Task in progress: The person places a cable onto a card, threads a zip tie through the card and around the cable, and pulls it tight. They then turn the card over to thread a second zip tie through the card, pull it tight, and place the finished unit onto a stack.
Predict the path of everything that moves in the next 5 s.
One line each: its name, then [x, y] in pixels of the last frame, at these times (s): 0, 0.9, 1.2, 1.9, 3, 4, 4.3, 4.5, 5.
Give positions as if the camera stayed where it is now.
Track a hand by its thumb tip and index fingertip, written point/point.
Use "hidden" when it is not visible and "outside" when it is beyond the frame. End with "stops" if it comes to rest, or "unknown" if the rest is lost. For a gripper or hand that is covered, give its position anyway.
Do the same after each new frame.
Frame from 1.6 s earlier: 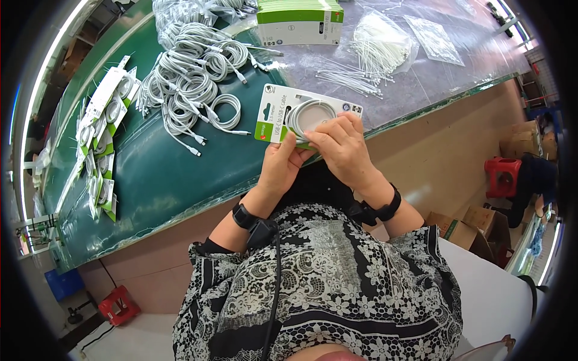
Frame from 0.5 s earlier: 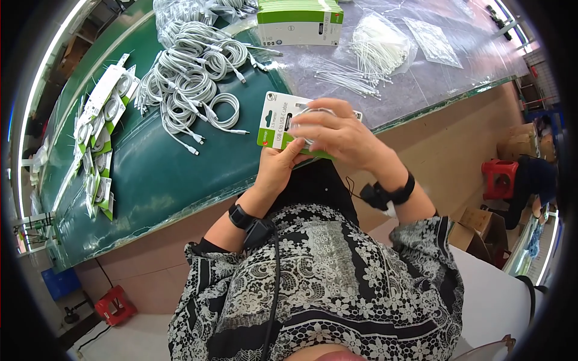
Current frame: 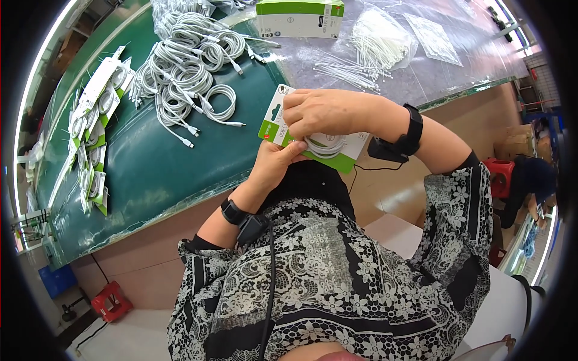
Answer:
green and white packaging card: [313, 131] [292, 118] [295, 117] [296, 120] [292, 118] [279, 108] [279, 103] [289, 102] [289, 94]
coiled white USB cable: [323, 138] [303, 119] [307, 119] [310, 121] [299, 117] [283, 109] [279, 104] [290, 104] [284, 95]
left hand: [302, 139]/[304, 127] [288, 131]/[287, 119] [294, 133]/[291, 121] [298, 136]/[294, 123] [280, 135]/[282, 119] [260, 124]/[260, 113] [260, 122]/[261, 112] [266, 120]/[268, 113] [265, 114]/[270, 107]
right hand: [309, 136]/[301, 136] [315, 141]/[313, 102] [324, 125]/[323, 94] [320, 112]/[310, 95] [306, 136]/[301, 130] [369, 70]/[370, 69] [366, 71]/[368, 69] stops

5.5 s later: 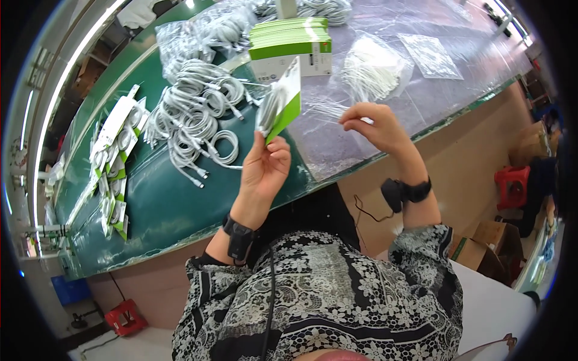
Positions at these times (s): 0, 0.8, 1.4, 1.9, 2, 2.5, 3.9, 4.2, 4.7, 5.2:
green and white packaging card: [283, 101] [245, 98] [251, 102] [263, 102] [271, 104] [302, 108] [296, 131] [290, 124] [307, 163] [312, 172]
coiled white USB cable: [270, 108] hidden hidden [250, 111] [259, 110] [299, 109] [309, 128] [301, 123] hidden hidden
white zip tie: [333, 122] [276, 135] [273, 136] [269, 141] [261, 140] [297, 140] [308, 152] [303, 157] [297, 135] [298, 141]
left hand: [255, 131]/[268, 128] [248, 132]/[258, 126] [252, 135]/[260, 131] [253, 136]/[263, 131] [255, 136]/[269, 130] [276, 133]/[295, 127] [287, 154]/[291, 139] [283, 149]/[287, 135] [299, 177]/[287, 158] [300, 182]/[289, 164]
right hand: [345, 126]/[344, 123] [298, 138]/[298, 133] [295, 134]/[296, 131] [290, 140]/[290, 136] [288, 141]/[288, 134] [320, 135]/[322, 118] [308, 153]/[302, 142] [315, 159]/[310, 154] [313, 163]/[311, 159] [317, 156]/[298, 154]

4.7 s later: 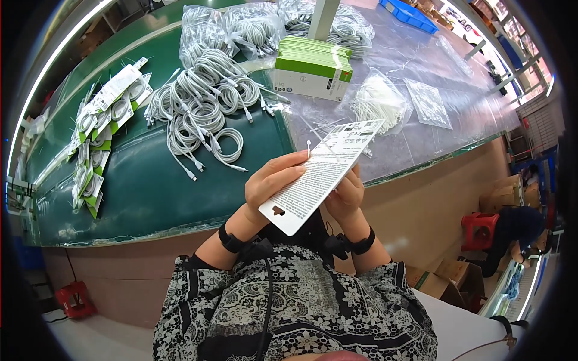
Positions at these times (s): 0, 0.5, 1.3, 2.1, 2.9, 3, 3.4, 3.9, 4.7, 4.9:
green and white packaging card: [321, 176] [327, 185] [328, 193] [326, 196] [305, 147] [302, 147] [295, 144] [294, 148] stops
white zip tie: [309, 149] [310, 155] hidden hidden [332, 200] [324, 190] [315, 161] [309, 165] [310, 172] [309, 171]
left hand: [308, 188]/[304, 167] [311, 193]/[310, 173] [309, 201]/[309, 180] [314, 204]/[308, 183] [293, 173]/[292, 168] [289, 170]/[293, 167] [283, 167]/[290, 162] stops
right hand: [317, 178]/[318, 173] [318, 173]/[300, 167] [314, 183]/[290, 184] [320, 204]/[327, 177] [317, 199]/[326, 192] [316, 192]/[325, 186] [322, 172]/[323, 164] [321, 175]/[320, 168] stops

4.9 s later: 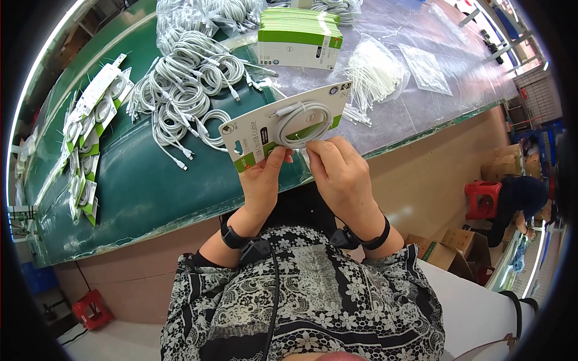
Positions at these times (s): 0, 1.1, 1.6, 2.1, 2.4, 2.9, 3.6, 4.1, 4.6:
green and white packaging card: [286, 125] [290, 130] [315, 143] [323, 146] [317, 145] [295, 121] [294, 117] [306, 135] [295, 119]
coiled white USB cable: [303, 124] [302, 131] [316, 146] [322, 150] [319, 150] [305, 123] [305, 123] [312, 143] [303, 133]
white zip tie: [304, 146] [300, 154] [303, 180] [315, 178] [316, 173] [302, 142] hidden hidden hidden
left hand: [280, 148]/[279, 137] [284, 160]/[281, 145] [283, 160]/[296, 151] [290, 161]/[303, 156] [285, 160]/[297, 155] [284, 145]/[287, 139] [304, 140]/[294, 126] [296, 154]/[300, 140] [293, 145]/[291, 127]
right hand: [315, 152]/[314, 144] [323, 161]/[325, 147] [332, 152]/[325, 124] [320, 174]/[320, 134] [334, 154]/[324, 123] [328, 123]/[346, 92] [322, 124]/[346, 97] [314, 151]/[313, 127] [319, 131]/[321, 110]

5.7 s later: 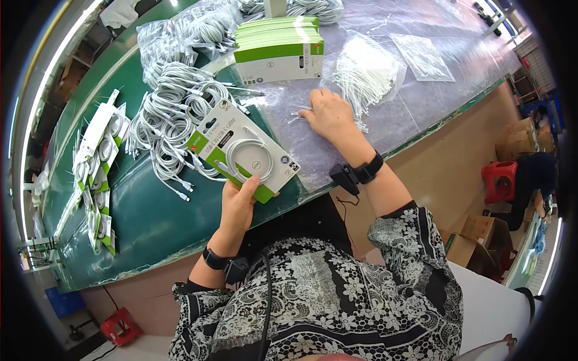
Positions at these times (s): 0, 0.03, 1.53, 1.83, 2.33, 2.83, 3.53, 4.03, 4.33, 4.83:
green and white packaging card: [244, 151] [243, 151] [243, 137] [247, 137] [257, 138] [266, 140] [243, 135] [297, 204] [297, 217] [298, 231]
coiled white USB cable: [249, 161] [248, 161] hidden hidden [251, 136] [265, 142] [258, 141] hidden hidden hidden
white zip tie: hidden hidden [270, 127] [273, 127] [260, 142] [248, 156] [242, 159] [249, 174] [250, 187] [249, 203]
white zip tie: hidden hidden [264, 165] [260, 163] [273, 160] [284, 158] [287, 180] [282, 143] [281, 151] [280, 167]
left hand: [253, 175]/[256, 161] [253, 176]/[255, 162] [237, 157]/[244, 158] [239, 157]/[247, 158] [241, 153]/[268, 145] [267, 157]/[279, 145] [269, 160]/[270, 147] [281, 181]/[269, 163] [285, 197]/[274, 180] [290, 205]/[281, 190]
right hand: [313, 105]/[314, 105] [314, 107]/[315, 107] [283, 167]/[283, 164] [279, 165]/[280, 161] [288, 158]/[279, 149] [302, 148]/[298, 131] [297, 173]/[286, 175] [306, 179]/[302, 163] [300, 187]/[296, 170] [297, 182]/[286, 177]

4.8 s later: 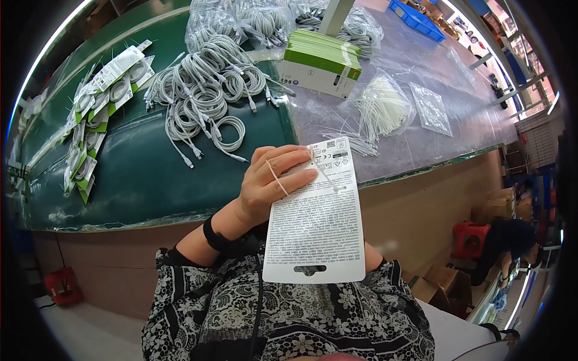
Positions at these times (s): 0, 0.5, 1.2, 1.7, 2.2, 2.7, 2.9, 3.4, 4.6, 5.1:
green and white packaging card: [315, 215] [318, 221] [324, 225] [320, 225] [316, 227] [315, 229] [311, 230] [268, 113] [272, 131] [290, 123]
coiled white USB cable: hidden hidden hidden hidden hidden hidden hidden [281, 131] [285, 145] [295, 141]
white zip tie: [276, 178] [286, 188] [289, 191] [289, 198] [282, 197] [276, 196] [274, 197] [257, 141] [266, 155] hidden
white zip tie: [312, 155] hidden hidden hidden hidden hidden hidden [315, 179] [299, 160] [302, 149]
left hand: [311, 191]/[316, 171] [311, 195]/[317, 180] [309, 199]/[318, 186] [309, 201]/[312, 187] [305, 198]/[306, 185] [302, 194]/[309, 184] [301, 193]/[308, 186] [283, 156]/[280, 144] [285, 157]/[285, 147] [295, 152]/[292, 139]
right hand: [321, 173]/[308, 168] [311, 168]/[298, 164] [314, 167]/[302, 162] [317, 167]/[307, 161] unknown

